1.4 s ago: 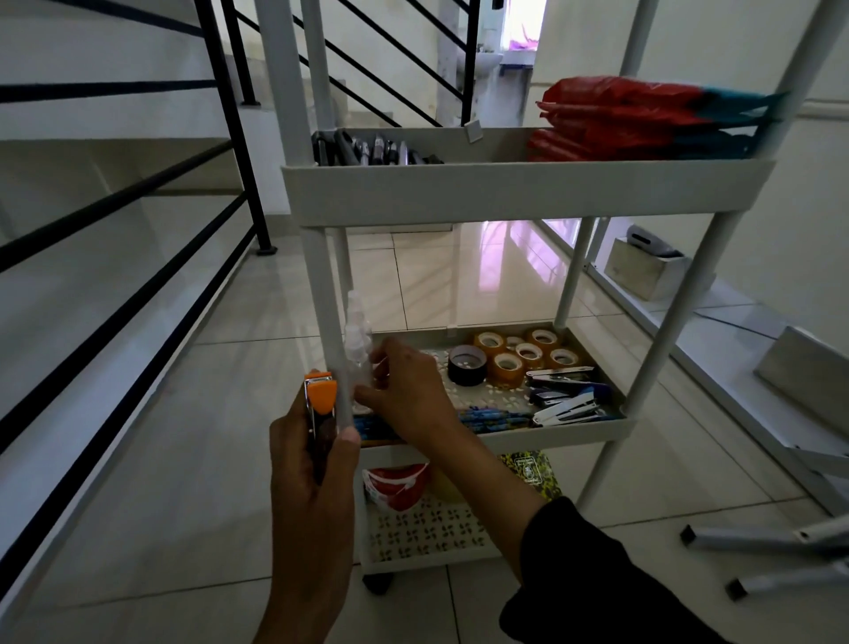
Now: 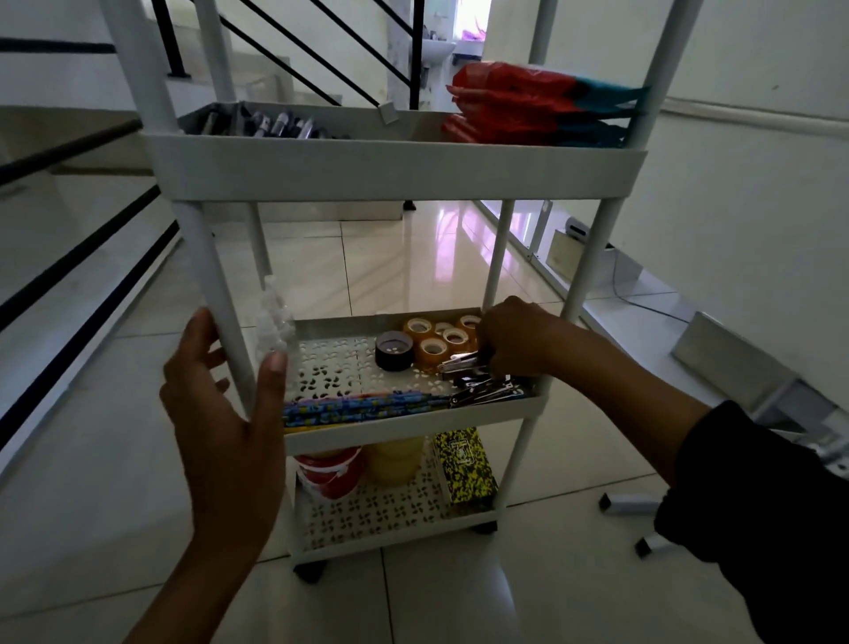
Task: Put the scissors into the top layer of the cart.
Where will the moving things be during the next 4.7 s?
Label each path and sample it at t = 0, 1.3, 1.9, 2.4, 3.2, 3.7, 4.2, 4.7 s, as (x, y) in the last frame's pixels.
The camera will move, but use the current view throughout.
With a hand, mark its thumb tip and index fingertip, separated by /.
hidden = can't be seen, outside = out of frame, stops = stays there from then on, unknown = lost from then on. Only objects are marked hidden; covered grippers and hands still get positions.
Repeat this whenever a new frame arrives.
orange and metal stapler: (464, 363) (454, 348) (473, 352) (472, 372) (489, 386) (513, 420) hidden hidden
left hand: (274, 357)/(212, 313) (245, 359)/(226, 319) (244, 361)/(226, 322) (242, 362)/(222, 319) (245, 361)/(223, 313) (411, 521)/(413, 503) outside outside
right hand: (486, 364)/(480, 340) (481, 352)/(474, 329) (498, 358)/(495, 336) (488, 375)/(477, 341) (507, 397)/(483, 350) (546, 525)/(548, 519) outside outside

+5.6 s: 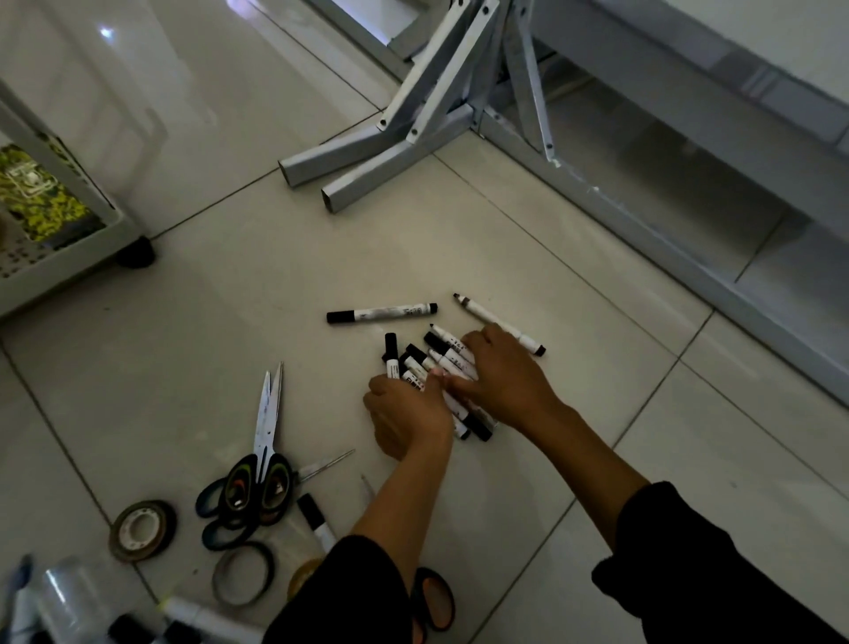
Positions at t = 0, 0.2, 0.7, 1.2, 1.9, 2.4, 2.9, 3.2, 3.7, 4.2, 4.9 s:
bunch of black-capped white markers: (451, 361) (448, 360) (482, 304) (468, 319) (323, 493) (314, 503) (281, 513) (211, 549) outside outside outside
bunch of white markers with mixed tips: (402, 374) (411, 367) (416, 296) (397, 320) (131, 511) (196, 628) outside outside outside outside outside
left hand: (430, 369)/(389, 384) (430, 372)/(396, 379) (395, 322)/(397, 308) (386, 326)/(383, 313) (186, 498)/(161, 512) (227, 634)/(214, 587) outside/(218, 616) outside/(82, 643) outside outside outside
right hand: (439, 372)/(464, 346) (444, 370)/(463, 359) (488, 323)/(492, 302) (473, 338)/(484, 317) (322, 522)/(336, 470) (308, 495)/(316, 505) (267, 502)/(271, 494) (217, 531)/(211, 536) outside/(125, 613) outside/(141, 610) outside

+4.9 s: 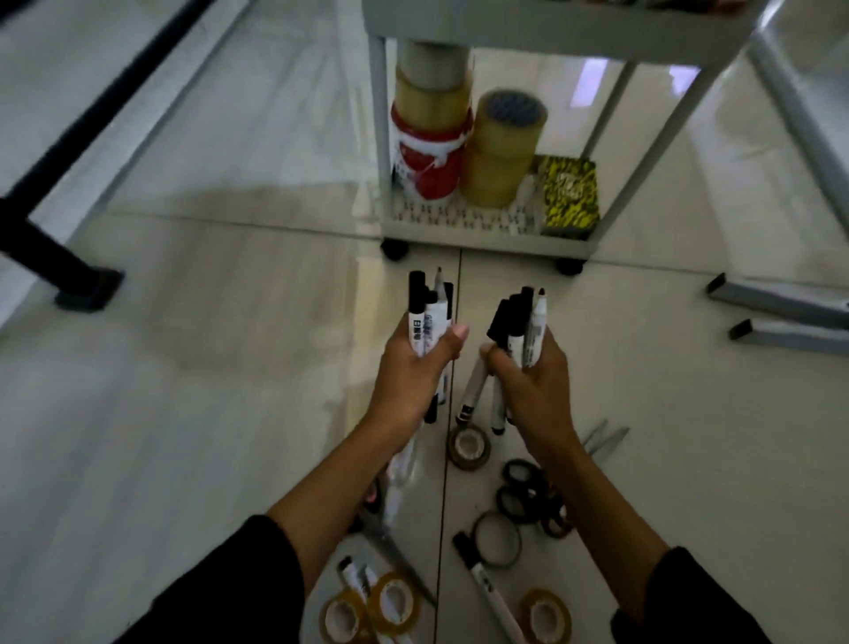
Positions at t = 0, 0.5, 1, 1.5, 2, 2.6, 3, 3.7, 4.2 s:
bunch of black-capped white markers: (517, 345) (507, 335) (487, 281) (432, 204) (423, 219) (431, 209) (432, 219) stops
bunch of white markers with mixed tips: (428, 332) (467, 315) (425, 277) (403, 252) (400, 254) (407, 240) (422, 228) (465, 190) (428, 193)
left hand: (465, 325)/(459, 315) (481, 328)/(480, 309) (442, 281)/(438, 281) (419, 253)/(421, 260) (416, 254)/(419, 258) (422, 228)/(431, 234) (443, 220)/(456, 221) (462, 225)/(463, 230) (387, 182)/(374, 166)
right hand: (486, 346)/(494, 333) (488, 343)/(499, 333) (471, 286)/(478, 255) (438, 205)/(420, 173) (423, 218)/(425, 201) (443, 212)/(431, 187) (427, 254)/(421, 202) (469, 231)/(470, 194) (440, 211)/(430, 183)

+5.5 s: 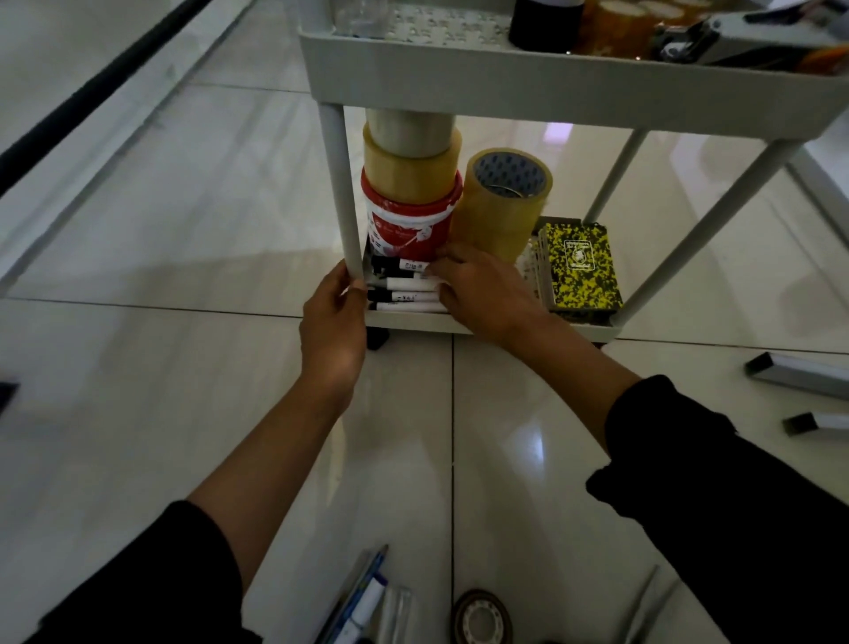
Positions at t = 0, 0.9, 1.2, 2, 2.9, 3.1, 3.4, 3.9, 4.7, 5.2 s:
bunch of white markers with mixed tips: (411, 284) (432, 278) stops
bunch of white markers, one purple-tipped: hidden (359, 615) (363, 596) outside outside outside (421, 595) (437, 331) (401, 285) (398, 285)
left hand: (359, 278)/(356, 254) (376, 637)/(353, 615) (357, 626)/(339, 606) outside outside outside (395, 519)/(422, 523) (407, 279)/(464, 303) (356, 248)/(341, 226) (358, 258)/(336, 228)
right hand: (441, 281)/(428, 263) outside outside outside outside outside (412, 597)/(404, 563) (423, 362)/(425, 298) (415, 310)/(417, 255) (408, 310)/(416, 270)

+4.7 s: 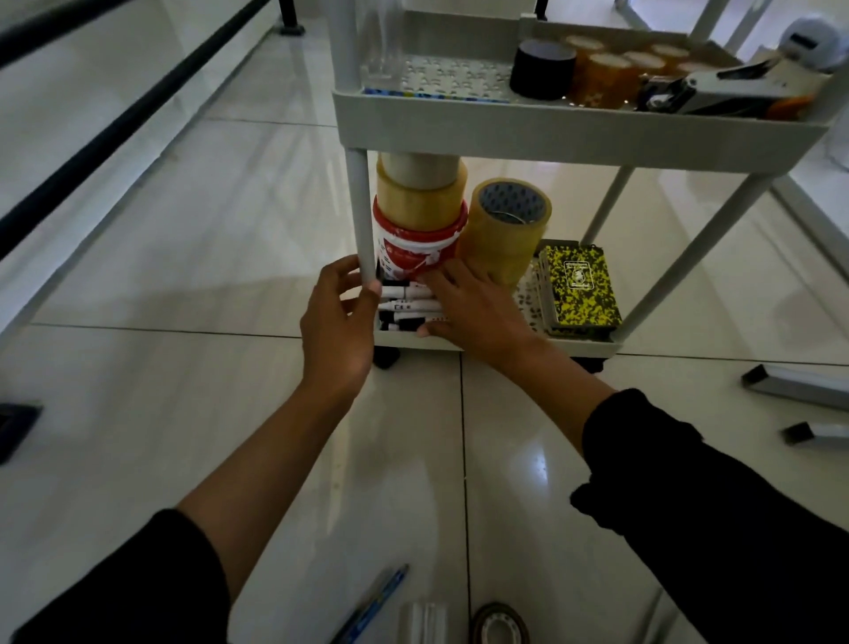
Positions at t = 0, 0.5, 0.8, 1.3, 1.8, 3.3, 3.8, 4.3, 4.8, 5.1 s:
bunch of white markers, one purple-tipped: (411, 305) (408, 306) (433, 309) stops
blue patterned pencil: (371, 607) (371, 607) (371, 607) (377, 623) (317, 577) (473, 48) hidden hidden hidden hidden
clear pen with black cap: outside outside outside (355, 604) (340, 632) outside outside hidden hidden hidden
left hand: (374, 273)/(359, 252) (375, 282)/(354, 254) (366, 430)/(366, 419) (362, 635)/(348, 615) (329, 624)/(303, 613) outside outside unknown
right hand: (425, 330)/(427, 277) (419, 330)/(425, 292) (423, 379)/(427, 359) outside outside (578, 41)/outside outside unknown

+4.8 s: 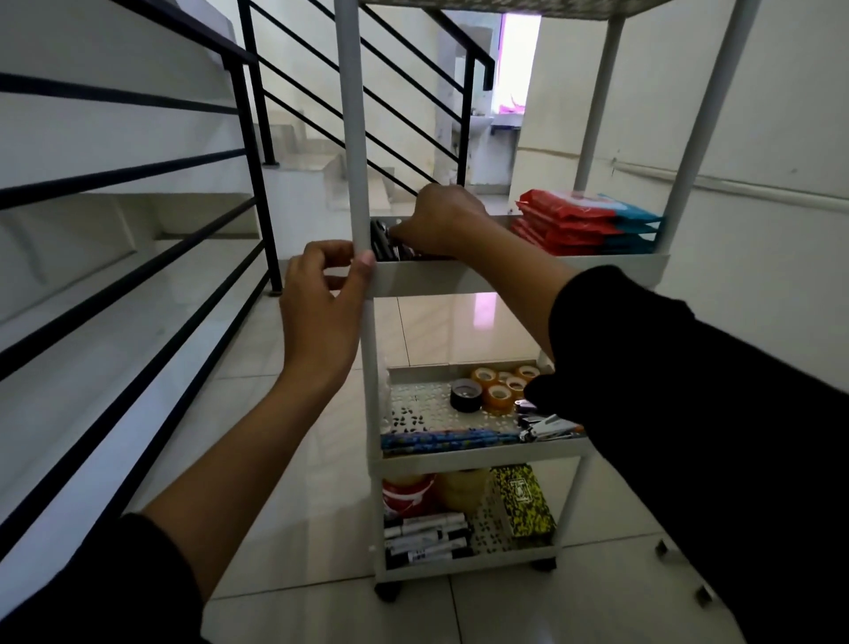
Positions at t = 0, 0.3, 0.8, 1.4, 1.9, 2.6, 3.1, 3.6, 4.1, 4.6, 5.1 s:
black tape roll: outside outside outside outside outside outside outside outside outside outside (492, 558)
thin black tape roll: outside outside outside outside outside outside outside outside outside outside (475, 564)
small yellowish tape roll: outside outside outside outside outside outside outside outside outside outside (549, 528)
left hand: (362, 250)/(355, 246) (357, 271)/(339, 252) outside outside outside outside outside outside outside outside (481, 544)/(478, 526)
right hand: (388, 223)/(416, 223) (432, 224)/(443, 225) outside outside outside outside outside outside outside outside (534, 571)/(523, 515)

